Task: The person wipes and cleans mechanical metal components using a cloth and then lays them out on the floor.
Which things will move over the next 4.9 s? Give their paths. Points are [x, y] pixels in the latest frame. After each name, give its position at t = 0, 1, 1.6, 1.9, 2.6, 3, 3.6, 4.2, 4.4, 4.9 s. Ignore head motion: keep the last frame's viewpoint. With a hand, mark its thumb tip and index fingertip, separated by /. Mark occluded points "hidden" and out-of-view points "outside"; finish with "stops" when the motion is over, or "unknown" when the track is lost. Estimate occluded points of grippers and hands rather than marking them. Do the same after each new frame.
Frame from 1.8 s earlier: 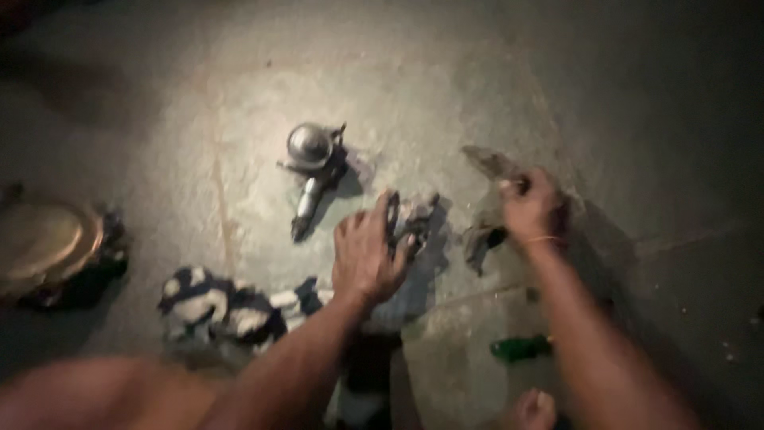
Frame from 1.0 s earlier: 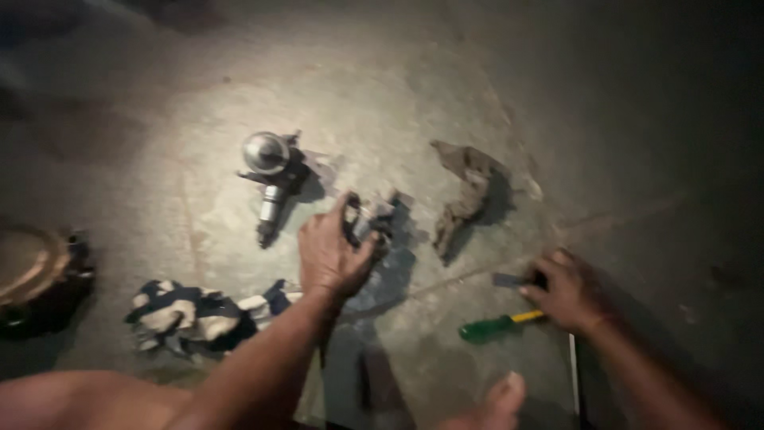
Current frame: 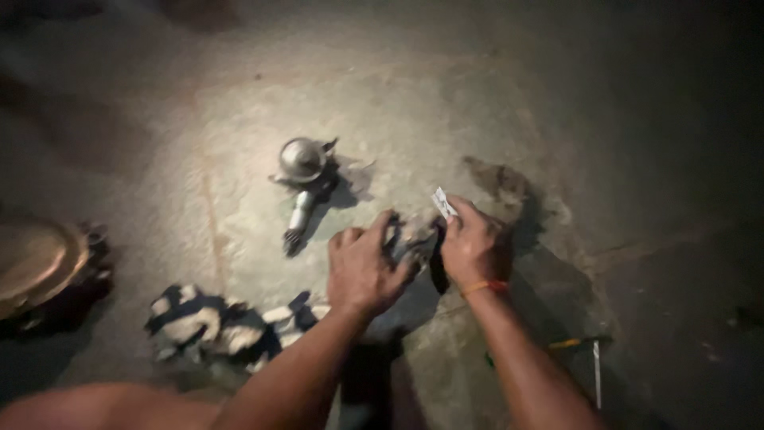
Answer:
flat metal scraper blade: [445, 205] [435, 214] [433, 231] [431, 228] [424, 218] [420, 220] [424, 225] [421, 220] stops
right hand: [447, 217]/[442, 198] [445, 224]/[442, 202] [443, 248]/[437, 225] [439, 238]/[433, 218] [435, 231]/[429, 213] [437, 236]/[429, 217] [440, 244]/[433, 221] [435, 231]/[430, 210] [435, 231]/[429, 211] [428, 224]/[421, 203]

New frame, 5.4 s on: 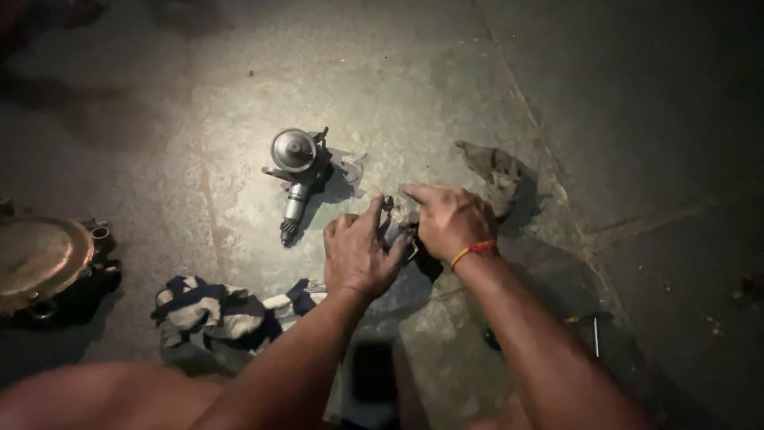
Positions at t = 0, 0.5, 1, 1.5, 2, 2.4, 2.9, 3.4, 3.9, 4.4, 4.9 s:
small cast metal housing: [402, 222] [399, 222] [396, 222] [390, 219] [386, 221] [389, 220] [395, 221] [399, 227] stops
flat metal scraper blade: [408, 198] [406, 197] [405, 195] [402, 193] [399, 192] [404, 191] [405, 191] [410, 208] [423, 212] [417, 209] [430, 208]
right hand: [426, 208]/[413, 189] [421, 207]/[406, 188] [417, 207]/[405, 185] [415, 207]/[400, 183] [408, 211]/[398, 184] [415, 208]/[402, 182] [418, 210]/[406, 187] [425, 222]/[413, 197] [428, 230]/[421, 201] [425, 230]/[420, 203] [438, 229]/[437, 205]

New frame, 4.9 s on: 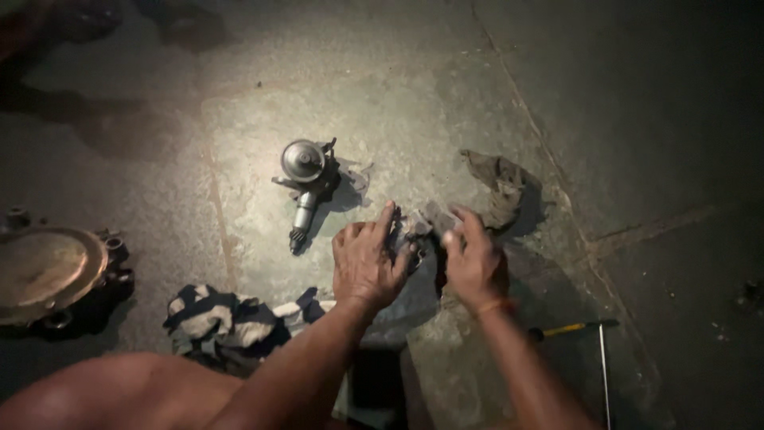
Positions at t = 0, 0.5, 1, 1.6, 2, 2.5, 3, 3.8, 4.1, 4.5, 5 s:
flat metal scraper blade: [438, 219] [420, 211] [430, 230] [413, 210] [457, 217] [437, 214] [455, 200] [447, 215] [430, 196] [434, 185] [403, 210]
left hand: [412, 250]/[388, 202] [413, 251]/[392, 203] [412, 250]/[388, 202] [414, 249]/[390, 202] [412, 251]/[390, 201] [413, 250]/[393, 200] [413, 251]/[394, 202] [414, 263]/[383, 220] stops
right hand: [446, 239]/[446, 215] [437, 223]/[433, 214] [439, 234]/[434, 223] [435, 220]/[428, 210] [462, 230]/[466, 215] [451, 219]/[447, 203] [461, 216]/[461, 203] [456, 234]/[462, 221] [447, 204]/[441, 194] [443, 199]/[439, 191] [431, 205]/[421, 196]

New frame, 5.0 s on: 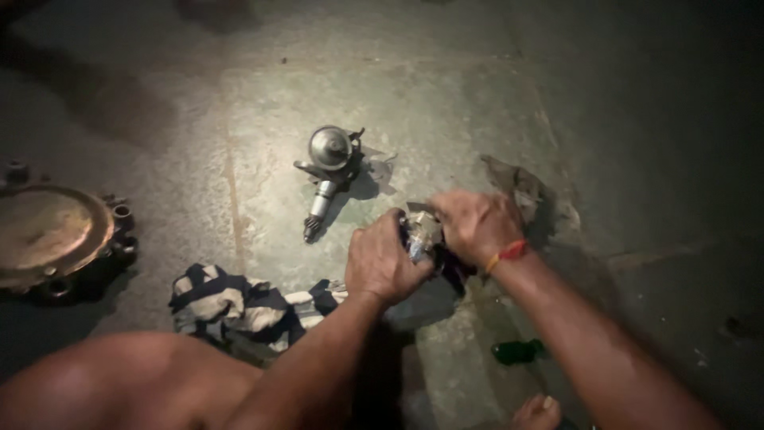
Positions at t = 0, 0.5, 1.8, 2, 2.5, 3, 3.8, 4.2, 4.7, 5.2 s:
flat metal scraper blade: [420, 208] [443, 179] [431, 213] [454, 204] [474, 220] [470, 202] [442, 198] [472, 177] [452, 214] [435, 205]
right hand: [449, 206]/[439, 196] [457, 194]/[449, 184] [457, 221]/[456, 206] [460, 220]/[462, 211] [449, 242]/[451, 232] [471, 216]/[463, 213] [470, 203]/[455, 189] [478, 192]/[479, 176] [464, 224]/[456, 212] [454, 218]/[439, 203]

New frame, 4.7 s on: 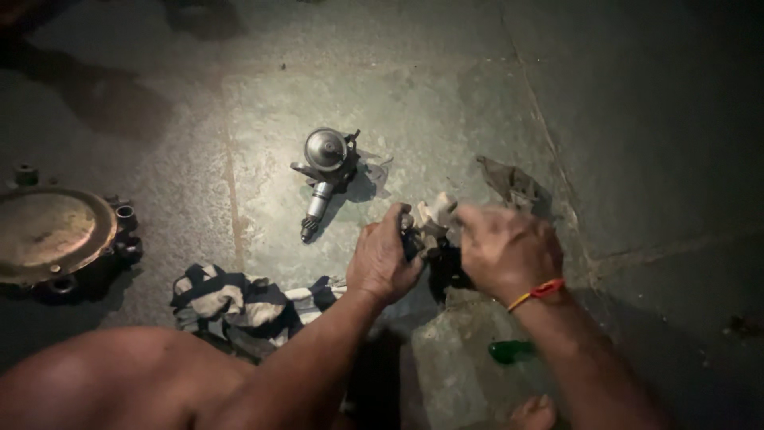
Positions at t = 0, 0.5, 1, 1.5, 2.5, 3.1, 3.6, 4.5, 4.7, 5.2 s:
small cast metal housing: [430, 226] [429, 232] [431, 231] [449, 232] [442, 224] [441, 229] [443, 223] [433, 219] [430, 224] [436, 220]
flat metal scraper blade: [452, 214] [436, 205] [447, 202] [480, 231] [491, 247] [472, 223] [468, 211] [474, 237] [472, 221] [482, 195]
left hand: [419, 258]/[403, 207] [423, 263]/[406, 212] [423, 264]/[409, 203] [436, 261]/[410, 186] [431, 253]/[420, 224] [429, 252]/[425, 221] [431, 253]/[425, 218] [423, 245]/[416, 205] [426, 246]/[417, 201] [432, 260]/[424, 204]
right hand: [465, 223]/[457, 211] [455, 218]/[440, 203] [460, 212]/[446, 194] [485, 245]/[490, 223] [489, 260]/[499, 242] [474, 229]/[480, 223] [467, 218]/[474, 213] [472, 249]/[479, 240] [472, 232]/[479, 220] [478, 217]/[482, 200]

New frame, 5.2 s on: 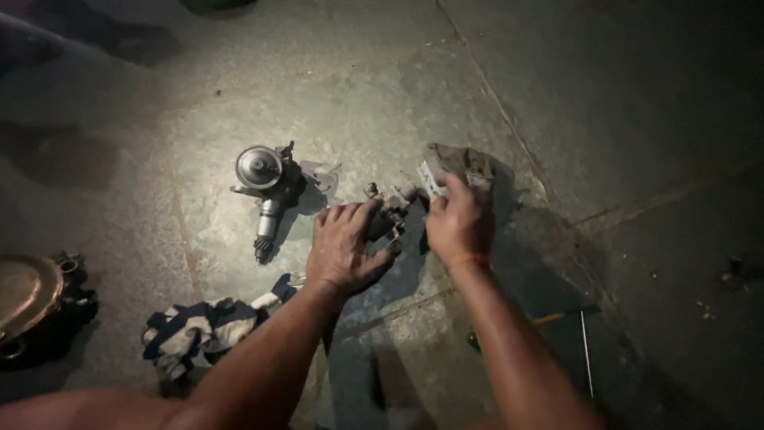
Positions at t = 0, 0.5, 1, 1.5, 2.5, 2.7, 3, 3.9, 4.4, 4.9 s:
flat metal scraper blade: [432, 180] [415, 212] [404, 240] [398, 228] [400, 214] [403, 226] [404, 226] [408, 214] [415, 243] [416, 224]
left hand: [392, 252]/[375, 199] [395, 248]/[375, 199] [392, 245]/[380, 207] [391, 246]/[379, 209] [392, 244]/[381, 208] [394, 244]/[382, 207] [397, 245]/[384, 207] [396, 239]/[383, 205] [391, 238]/[377, 199] [389, 236]/[377, 203]
right hand: [432, 202]/[433, 184] [420, 225]/[417, 202] [412, 251]/[413, 230] [409, 243]/[406, 229] [410, 229]/[402, 211] [410, 232]/[405, 213] [411, 232]/[410, 214] [417, 229]/[413, 213] [417, 250]/[418, 232] [420, 236]/[421, 212]

